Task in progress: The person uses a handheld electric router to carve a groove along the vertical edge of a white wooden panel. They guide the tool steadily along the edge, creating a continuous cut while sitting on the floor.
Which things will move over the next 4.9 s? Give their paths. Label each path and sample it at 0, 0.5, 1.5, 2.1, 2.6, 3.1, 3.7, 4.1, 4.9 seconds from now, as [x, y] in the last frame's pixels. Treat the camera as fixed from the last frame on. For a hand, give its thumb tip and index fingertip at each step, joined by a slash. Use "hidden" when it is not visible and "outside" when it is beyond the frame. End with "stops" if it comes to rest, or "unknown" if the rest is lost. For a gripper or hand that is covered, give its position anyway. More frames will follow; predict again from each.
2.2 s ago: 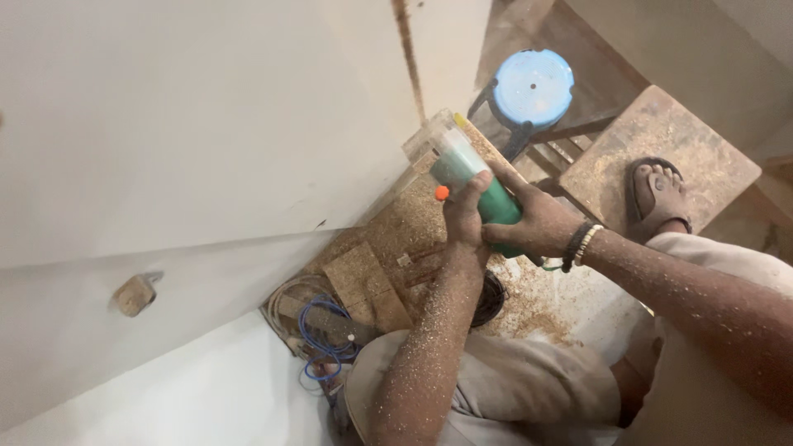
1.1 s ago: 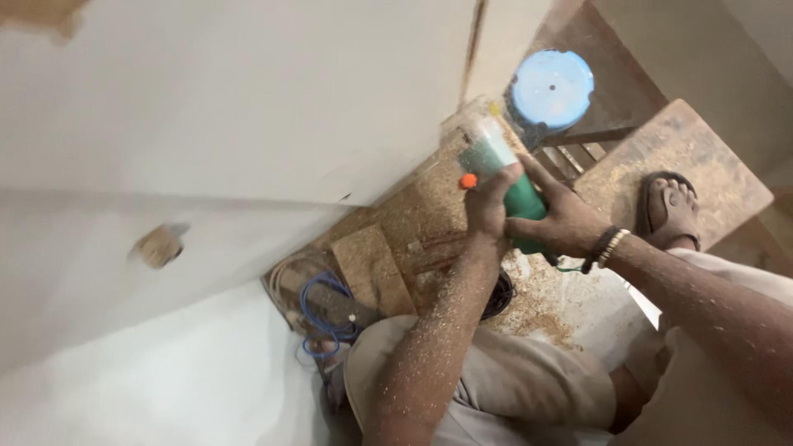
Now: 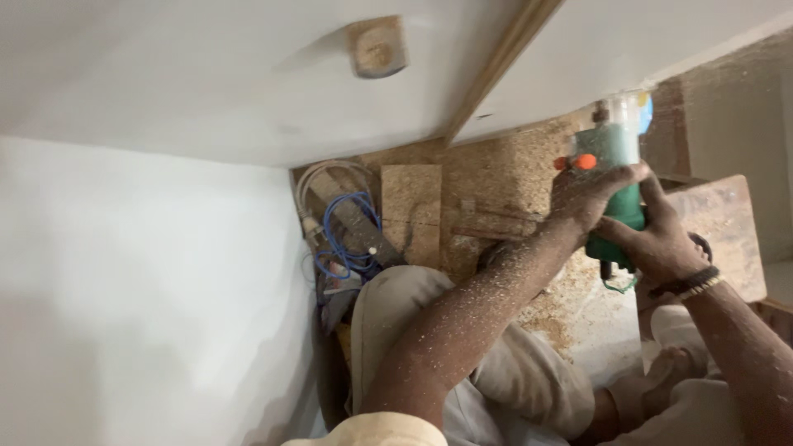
green handheld electric router: [615, 180] [600, 178] [598, 176] [589, 178] [586, 181] [587, 182] [588, 181] [589, 179] [583, 180]
left hand: [637, 173]/[618, 166] [618, 173]/[595, 159] [619, 183]/[582, 161] [608, 187]/[575, 169] [601, 185]/[563, 173] [603, 190]/[566, 173] [605, 188]/[575, 172] [606, 190]/[572, 172] [600, 192]/[566, 174]

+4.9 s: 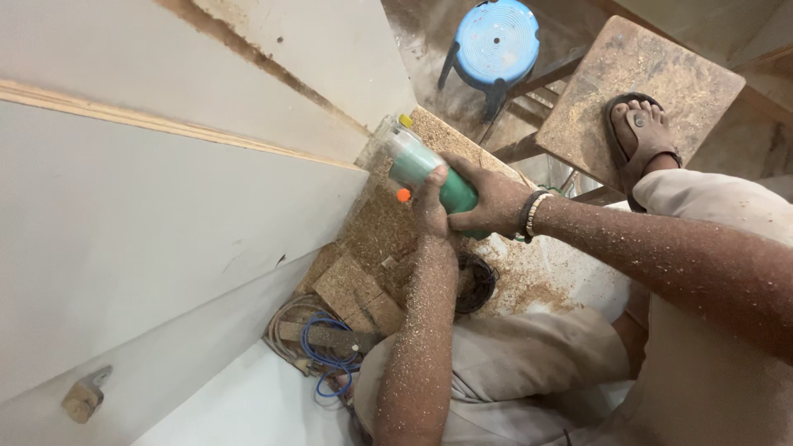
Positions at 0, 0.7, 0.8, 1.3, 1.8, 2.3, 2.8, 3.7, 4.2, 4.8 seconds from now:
green handheld electric router: [428, 173] [433, 174] [444, 181] [514, 235] [592, 354] [676, 415] [620, 278] [607, 276] [599, 344] [608, 365]
left hand: [443, 175]/[430, 162] [454, 179]/[440, 169] [468, 180]/[445, 166] [537, 238]/[515, 208] outside/[542, 367] outside/[618, 422] [712, 424]/[632, 386] [671, 424]/[600, 346] [577, 404]/[551, 363] outside/[574, 402]
right hand: [451, 222]/[443, 152] [455, 225]/[446, 151] [466, 228]/[454, 154] [535, 292]/[515, 202] [640, 392]/[535, 299] outside/[600, 364] [657, 311]/[594, 282] [619, 294]/[574, 257] [630, 385]/[556, 332] [623, 399]/[560, 329]

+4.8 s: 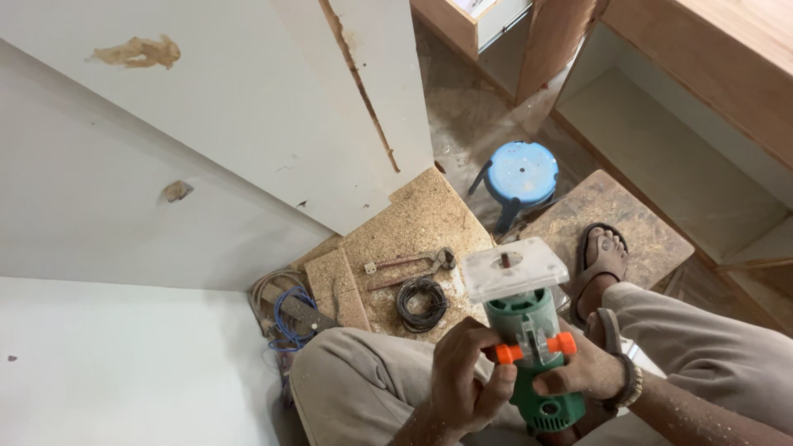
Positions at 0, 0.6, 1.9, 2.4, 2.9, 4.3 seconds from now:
green handheld electric router: [533, 341] [528, 328] [519, 322] [509, 315] [527, 318] [516, 308]
left hand: [512, 363]/[501, 344] [503, 344]/[497, 330] [518, 342]/[502, 290] [509, 334]/[498, 292] [533, 352]/[528, 317] [515, 349]/[508, 302]
right hand: [540, 385]/[509, 338] [537, 368]/[512, 336] [544, 353]/[522, 331] [534, 344]/[515, 323] [548, 354]/[524, 321] [536, 345]/[519, 324]

